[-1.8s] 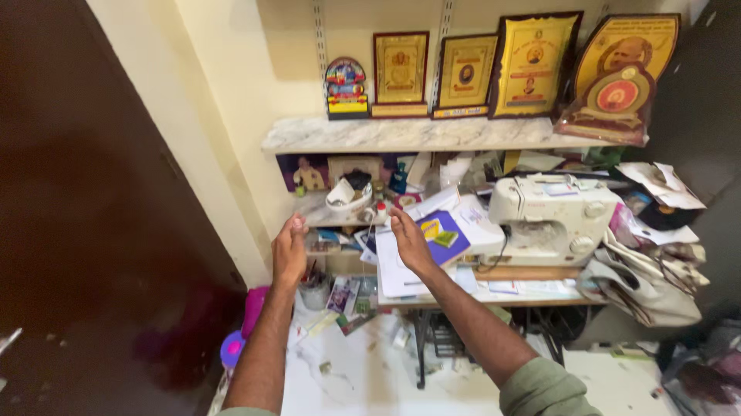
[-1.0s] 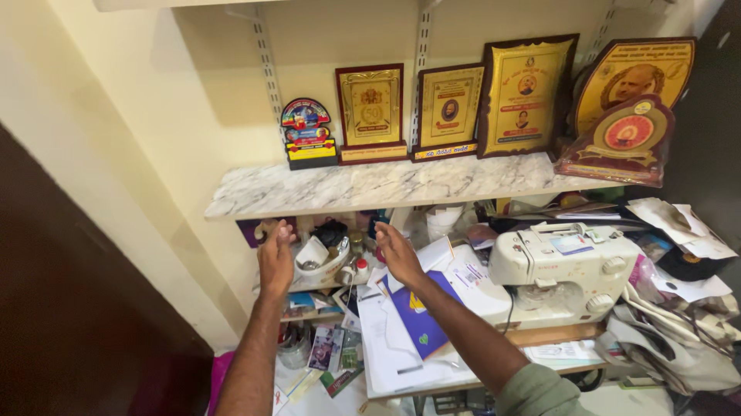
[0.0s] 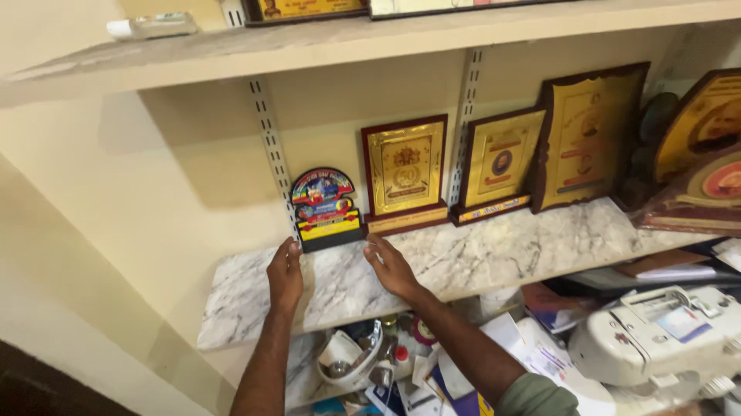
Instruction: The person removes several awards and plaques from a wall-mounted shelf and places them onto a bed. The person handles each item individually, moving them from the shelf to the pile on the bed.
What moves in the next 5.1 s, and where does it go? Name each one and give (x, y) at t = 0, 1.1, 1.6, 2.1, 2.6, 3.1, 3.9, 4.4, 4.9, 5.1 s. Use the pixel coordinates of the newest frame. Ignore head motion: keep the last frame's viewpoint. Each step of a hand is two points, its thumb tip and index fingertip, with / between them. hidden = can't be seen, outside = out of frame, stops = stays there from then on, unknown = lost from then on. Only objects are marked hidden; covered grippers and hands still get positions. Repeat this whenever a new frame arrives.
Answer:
colorful round-topped trophy with black back: (325, 209) (318, 224) (311, 244) (312, 272) (322, 293) (352, 324) (348, 400) outside outside outside
left hand: (294, 245)/(291, 239) (289, 244)/(289, 241) (280, 259)/(281, 257) (281, 287)/(282, 284) (285, 303)/(287, 298) (310, 338)/(313, 332) outside/(324, 407) outside/(230, 402) outside outside
right hand: (366, 250)/(371, 236) (346, 249)/(357, 218) (351, 256)/(352, 246) (354, 271)/(358, 265) (369, 284)/(367, 275) (357, 318)/(385, 278) (318, 379)/(320, 374) (328, 401)/(312, 384) outside/(301, 401) outside/(286, 415)

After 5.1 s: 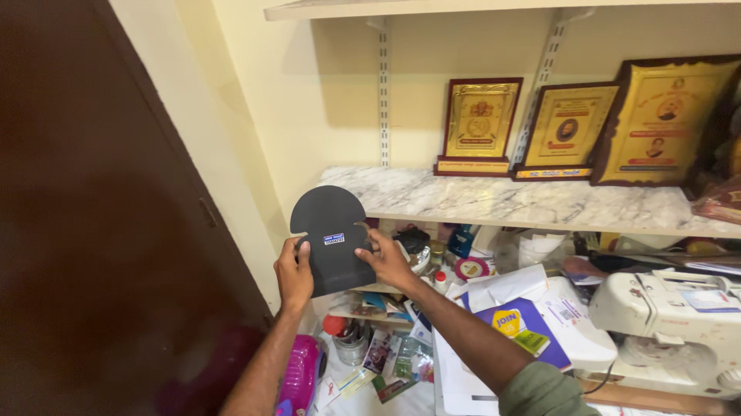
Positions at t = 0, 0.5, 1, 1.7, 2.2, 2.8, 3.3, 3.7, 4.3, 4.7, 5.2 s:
colorful round-topped trophy with black back: (332, 239) (285, 273) (224, 327) outside outside hidden hidden hidden hidden hidden hidden
left hand: (305, 242)/(304, 237) (255, 282)/(254, 278) (188, 348)/(187, 341) outside outside unknown
right hand: (357, 252)/(356, 236) (312, 279)/(309, 264) (259, 324)/(249, 304) outside outside unknown

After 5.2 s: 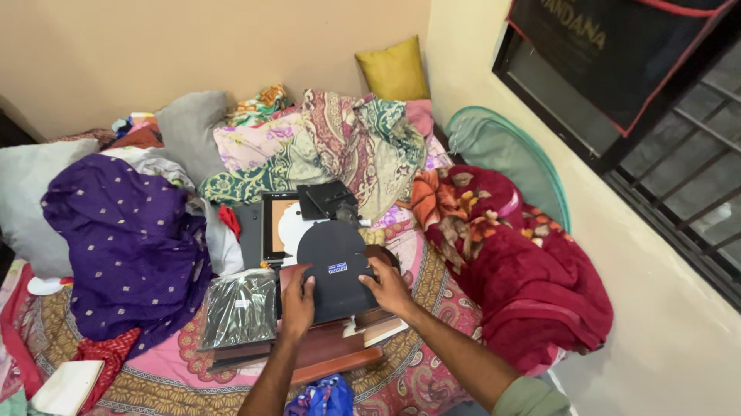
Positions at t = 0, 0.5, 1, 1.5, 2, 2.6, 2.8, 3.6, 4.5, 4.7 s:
colorful round-topped trophy with black back: (336, 269) (322, 256) (322, 257) (325, 260) (326, 265) (326, 268) (324, 268) (319, 272) hidden hidden
left hand: (311, 276)/(310, 265) (304, 273)/(301, 256) (306, 275)/(305, 262) (311, 276)/(308, 261) (313, 281)/(310, 266) (316, 291)/(306, 278) (314, 293)/(304, 281) (340, 256)/(333, 242) (647, 379)/(648, 362) outside
right hand: (361, 277)/(360, 261) (344, 266)/(346, 253) (342, 269)/(344, 254) (343, 272)/(344, 258) (343, 275)/(344, 264) (342, 282)/(348, 268) (339, 284)/(348, 268) (389, 262)/(395, 253) outside outside

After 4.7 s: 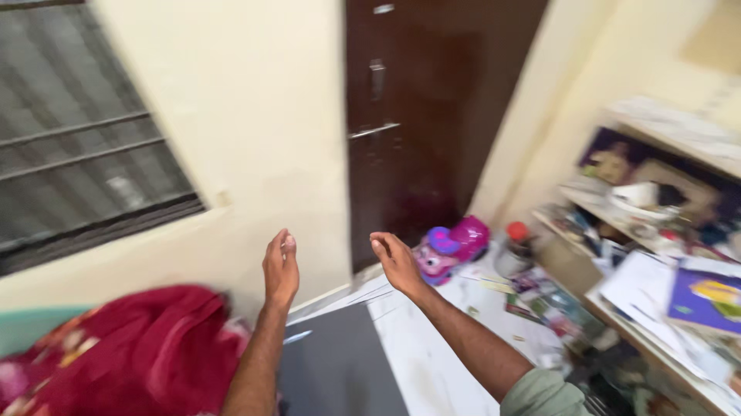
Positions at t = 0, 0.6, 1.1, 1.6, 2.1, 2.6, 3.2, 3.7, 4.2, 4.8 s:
left hand: (289, 240)/(284, 231) (563, 181)/(558, 177) (709, 189)/(706, 188) outside outside outside outside outside outside (732, 148)/(730, 141)
right hand: (375, 243)/(374, 237) (654, 227)/(650, 222) outside outside outside outside outside outside outside outside

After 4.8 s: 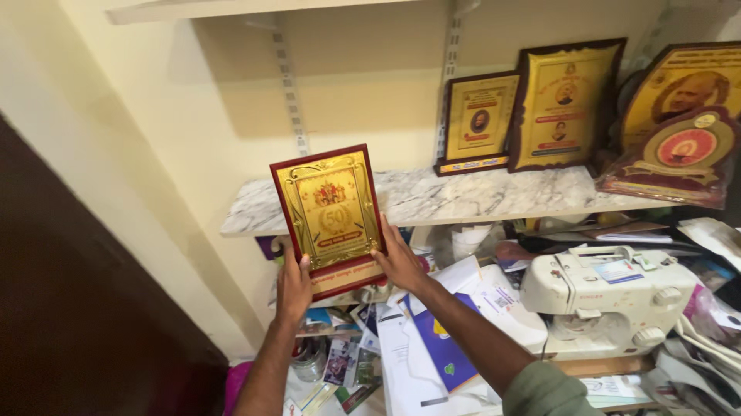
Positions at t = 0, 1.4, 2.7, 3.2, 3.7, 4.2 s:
red wooden plaque with gold 50 plate: (333, 221) outside hidden hidden hidden hidden
left hand: (305, 256)/(299, 246) outside unknown
right hand: (372, 250)/(383, 208) outside/(232, 414) unknown

